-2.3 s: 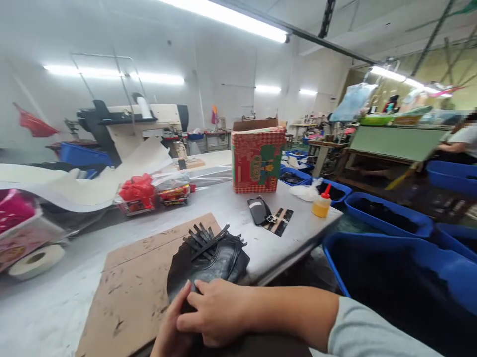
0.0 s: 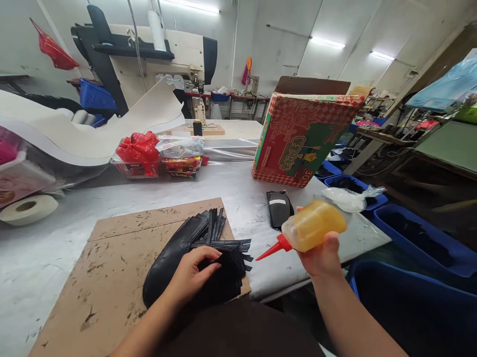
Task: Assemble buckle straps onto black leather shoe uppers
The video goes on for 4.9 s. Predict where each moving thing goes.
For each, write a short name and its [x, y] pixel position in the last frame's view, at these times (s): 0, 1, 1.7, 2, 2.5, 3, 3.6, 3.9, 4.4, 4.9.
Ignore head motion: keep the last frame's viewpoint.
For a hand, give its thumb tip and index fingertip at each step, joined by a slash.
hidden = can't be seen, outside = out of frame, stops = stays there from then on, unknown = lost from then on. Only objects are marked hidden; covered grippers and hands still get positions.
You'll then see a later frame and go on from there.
glue bottle with red nozzle: [309, 227] [294, 227] [293, 228] [292, 230] [287, 229] [286, 230] [286, 231] [285, 231] [286, 235] [294, 211]
left hand: [220, 263]/[220, 264] [226, 261]/[226, 259] [227, 257]/[227, 257] [227, 255]/[227, 254] [229, 255]/[227, 254] [230, 257]/[227, 255] [229, 256]/[227, 256] [228, 256]/[226, 255] [227, 254]/[225, 254] [199, 238]/[195, 233]
right hand: [329, 231]/[306, 213] [291, 234]/[291, 212] [293, 239]/[287, 218] [291, 239]/[284, 221] [278, 235]/[278, 223] [277, 235]/[277, 225] [277, 236]/[278, 226] [276, 237]/[276, 227] [280, 241]/[278, 225] [298, 213]/[286, 205]

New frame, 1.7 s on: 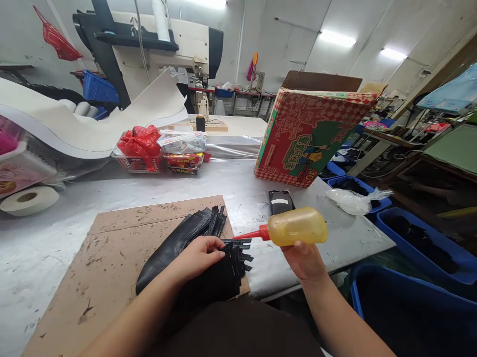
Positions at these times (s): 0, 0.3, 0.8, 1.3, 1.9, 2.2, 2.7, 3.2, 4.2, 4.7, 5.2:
glue bottle with red nozzle: [294, 228] [293, 230] [288, 228] [287, 229] [287, 230] [285, 231] [286, 234] [296, 211] [239, 186] [229, 187] [231, 187]
left hand: [227, 256]/[226, 255] [227, 253]/[226, 252] [228, 254]/[226, 252] [230, 255]/[227, 253] [229, 255]/[227, 254] [228, 255]/[226, 253] [227, 252]/[225, 252] [198, 235]/[195, 229] [187, 223]/[194, 220] stops
right hand: [296, 240]/[289, 218] [294, 240]/[286, 221] [280, 235]/[280, 223] [279, 236]/[279, 224] [279, 237]/[280, 226] [278, 237]/[278, 227] [282, 241]/[280, 225] [302, 214]/[289, 205] [227, 190]/[228, 182] [214, 188]/[218, 184] [218, 188]/[219, 185]

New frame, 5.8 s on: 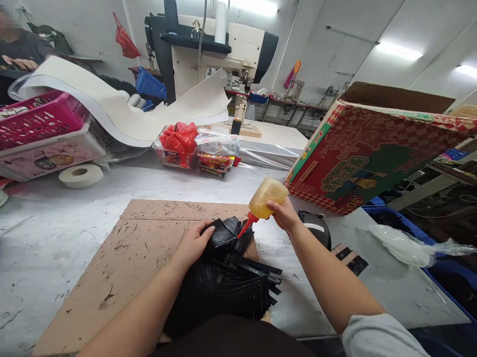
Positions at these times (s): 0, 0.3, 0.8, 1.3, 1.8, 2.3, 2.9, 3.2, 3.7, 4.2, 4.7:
glue bottle with red nozzle: [266, 199] [288, 206] [369, 266] [354, 266] [355, 292] [342, 291] [332, 287] [330, 289] [350, 279] [264, 218] [280, 201]
black leather shoe upper: [216, 280] [216, 280] [205, 277] [152, 206] stops
left hand: [215, 226]/[220, 225] [209, 224]/[208, 211] [176, 274]/[163, 257] [141, 182]/[137, 189] [248, 300]/[254, 274] [257, 274]/[255, 278] [259, 275]/[255, 278] [260, 274]/[255, 276] [241, 252]/[242, 249] [226, 235]/[223, 223] [226, 236]/[224, 220]
right hand: [266, 201]/[264, 196] [294, 208]/[286, 204] [396, 272]/[359, 254] [378, 275]/[351, 252] [353, 300]/[348, 273] [334, 302]/[330, 276] [326, 295]/[321, 273] [327, 299]/[318, 278] [359, 289]/[337, 264] [279, 217]/[259, 215] [283, 202]/[274, 199]

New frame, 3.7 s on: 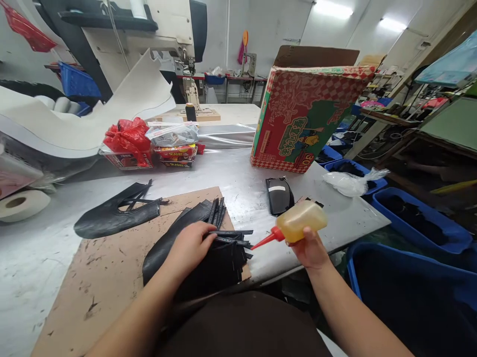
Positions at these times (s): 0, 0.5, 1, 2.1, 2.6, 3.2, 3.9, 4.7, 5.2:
glue bottle with red nozzle: [299, 222] [226, 196] [238, 178] [227, 177] [234, 179] [266, 182] [310, 212] [295, 214] [298, 213]
black leather shoe upper: [186, 250] [186, 250] [186, 250] [186, 250] [186, 250] [186, 250] [183, 267] [87, 237] [91, 228]
left hand: [213, 232]/[216, 229] [200, 222]/[196, 213] [200, 223]/[196, 210] [201, 224]/[199, 213] [201, 223]/[198, 213] [185, 226]/[176, 211] [138, 267]/[131, 248] [20, 226]/[30, 228] [170, 236]/[174, 230]
right hand: [302, 227]/[291, 214] [235, 191]/[223, 195] [238, 177]/[235, 178] [223, 180]/[227, 175] [230, 183]/[233, 177] [263, 184]/[263, 181] [318, 211]/[305, 204] [305, 211]/[293, 206] [307, 214]/[294, 206]

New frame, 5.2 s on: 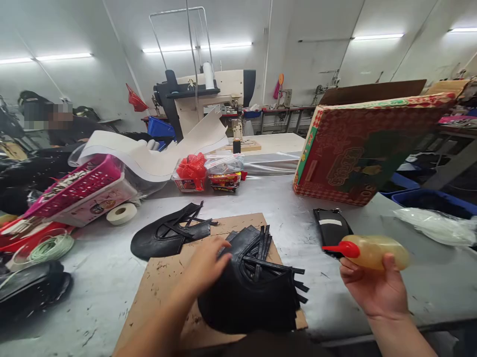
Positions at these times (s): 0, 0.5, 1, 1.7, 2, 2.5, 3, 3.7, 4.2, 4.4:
glue bottle with red nozzle: [372, 252] [287, 217] [235, 210] [234, 211] [236, 208] [351, 229] [385, 282] [360, 272] [358, 278] [359, 283]
left hand: [225, 251]/[228, 246] [198, 241]/[203, 239] [203, 245]/[207, 242] [204, 246]/[207, 242] [203, 244]/[206, 243] [277, 290]/[269, 276] [284, 273]/[285, 278] [285, 270]/[285, 279] stops
right hand: [388, 254]/[363, 242] [289, 219]/[281, 217] [230, 209]/[235, 208] [228, 211]/[234, 207] [234, 204]/[238, 206] [368, 229]/[334, 225] [380, 291]/[371, 271] [351, 278]/[350, 265] [353, 285]/[346, 273] [355, 291]/[350, 277]

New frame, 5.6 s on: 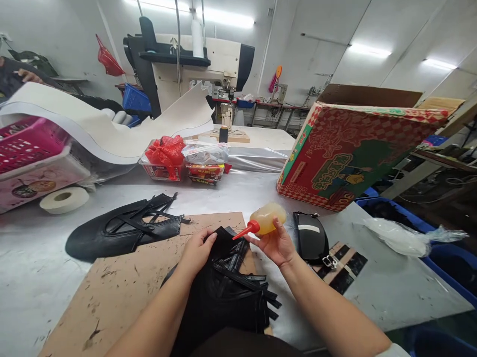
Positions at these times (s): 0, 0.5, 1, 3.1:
glue bottle with red nozzle: [265, 220] [263, 205] [261, 206] [341, 269]
black leather shoe upper: [216, 291] [216, 291] [216, 291] outside
left hand: [215, 233]/[218, 235] [217, 235]/[221, 236] [216, 236]/[222, 234] [123, 217]/[131, 213]
right hand: [276, 216]/[262, 214] [259, 212]/[264, 202] [256, 212]/[261, 202] [352, 273]/[334, 257]

